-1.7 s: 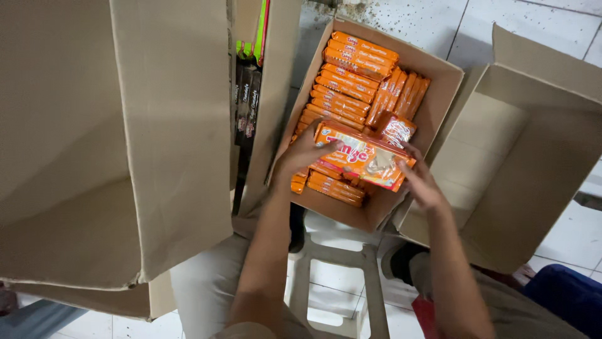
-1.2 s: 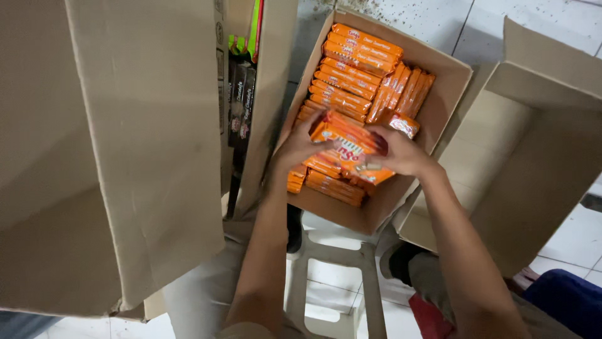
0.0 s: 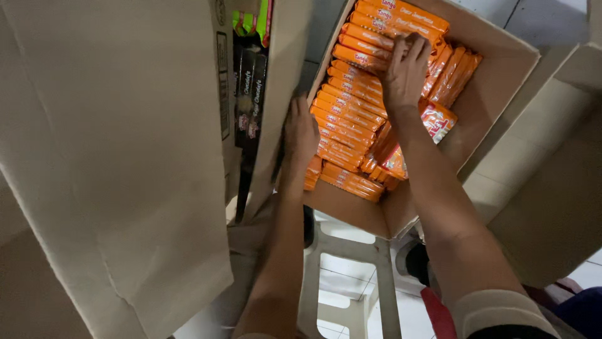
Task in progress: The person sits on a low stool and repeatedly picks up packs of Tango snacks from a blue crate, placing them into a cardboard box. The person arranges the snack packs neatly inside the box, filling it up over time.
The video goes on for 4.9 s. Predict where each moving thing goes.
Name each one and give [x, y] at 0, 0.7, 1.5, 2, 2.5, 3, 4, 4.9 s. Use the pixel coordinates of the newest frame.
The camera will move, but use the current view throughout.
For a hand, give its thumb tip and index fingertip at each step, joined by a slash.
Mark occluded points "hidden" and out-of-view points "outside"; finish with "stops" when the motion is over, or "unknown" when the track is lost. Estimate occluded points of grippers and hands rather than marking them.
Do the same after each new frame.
stack of orange Tango wafer packs: [369, 49] [382, 53] stops
stack of orange Tango wafer packs: [425, 132] [414, 145] [414, 156] [418, 120] [370, 151] [353, 88] [367, 74] [367, 74]
left hand: [313, 120]/[309, 100] [321, 125]/[309, 103] [329, 119]/[307, 99] [399, 163]/[393, 111] [357, 178]/[375, 135] [331, 146]/[316, 105] [337, 145]/[325, 111] outside/[523, 297]
right hand: [399, 81]/[405, 41] [410, 149]/[439, 116] [431, 172]/[429, 172] [429, 172]/[383, 170] [386, 179]/[394, 149] [366, 119]/[381, 92] [380, 206]/[408, 194] outside

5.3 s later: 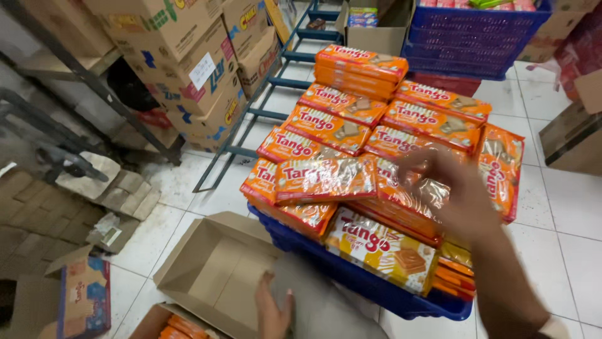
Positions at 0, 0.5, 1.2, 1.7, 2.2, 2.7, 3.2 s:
stack of orange Tango wafer packs: [360, 71] [357, 71] [174, 163] outside outside outside outside
left hand: [290, 297]/[271, 278] [311, 311]/[291, 289] outside/[237, 332] outside outside outside outside
right hand: [410, 190]/[403, 180] [373, 98]/[381, 61] [235, 183]/[199, 137] outside outside outside outside

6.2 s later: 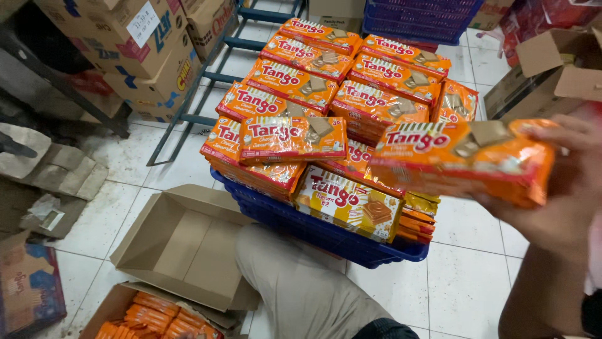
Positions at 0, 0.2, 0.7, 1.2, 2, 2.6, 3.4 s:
stack of orange Tango wafer packs: [461, 158] [439, 230] [219, 337] outside [153, 327] [172, 332] [153, 332]
left hand: [192, 324]/[189, 322] [215, 288]/[217, 276] outside/[171, 337] outside outside outside outside
right hand: [479, 201]/[536, 141] [531, 231]/[549, 213] [287, 338]/[273, 295] [206, 323]/[187, 297] [162, 310]/[172, 289] [195, 324]/[198, 302] [196, 311]/[194, 300]

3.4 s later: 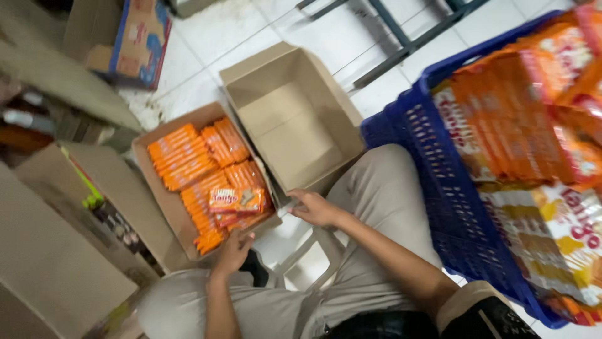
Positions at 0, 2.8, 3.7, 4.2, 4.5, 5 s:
stack of orange Tango wafer packs: hidden outside [393, 246] [309, 244] [273, 229] [238, 168]
left hand: [257, 239]/[249, 233] [321, 181]/[316, 174] [342, 276]/[329, 218] [259, 302]/[238, 245] [211, 256]/[195, 234] [228, 243]/[213, 234]
right hand: [289, 213]/[286, 200] outside [485, 324]/[506, 210] [357, 235]/[342, 188] [294, 220]/[289, 194] [239, 165]/[254, 151]

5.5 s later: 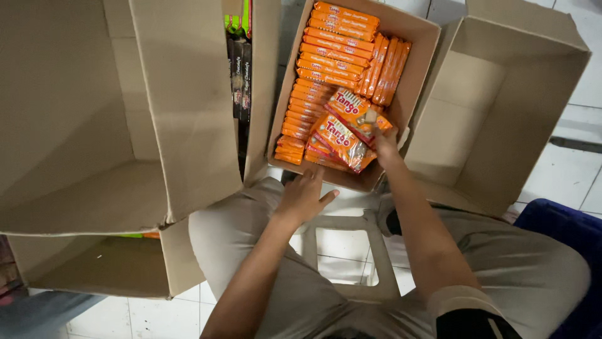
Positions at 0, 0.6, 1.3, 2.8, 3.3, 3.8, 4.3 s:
left hand: [336, 199]/[324, 175] [334, 193]/[324, 172] [417, 231]/[423, 212] outside outside outside unknown
right hand: [374, 123]/[388, 126] [378, 154]/[380, 139] outside outside outside outside outside

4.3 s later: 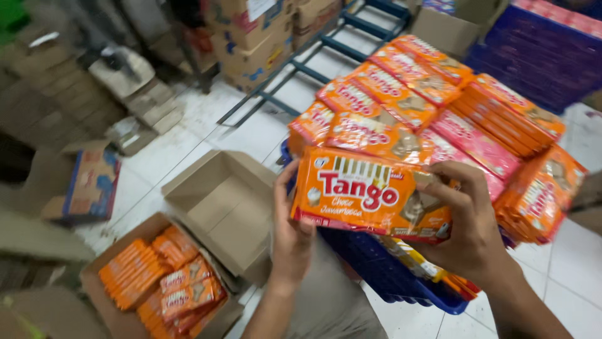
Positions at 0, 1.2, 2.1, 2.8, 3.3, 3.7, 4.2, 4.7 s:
stack of orange Tango wafer packs: [374, 196] [173, 292] [157, 279] [167, 259] [174, 248] stops
stack of orange Tango wafer packs: [540, 195] [540, 195] [540, 195] [540, 195] [540, 195] [540, 195] [540, 195] [558, 189]
left hand: [305, 231]/[296, 171] [92, 337]/[89, 317] [143, 299]/[141, 293] [154, 299]/[158, 300] [178, 289]/[179, 286] [212, 291]/[207, 285] unknown
right hand: [397, 236]/[428, 190] [178, 273]/[172, 246] [159, 274]/[173, 283] [170, 266]/[180, 264] [185, 261]/[186, 260] [261, 231]/[259, 226] [570, 199]/outside [551, 204]/[531, 201]

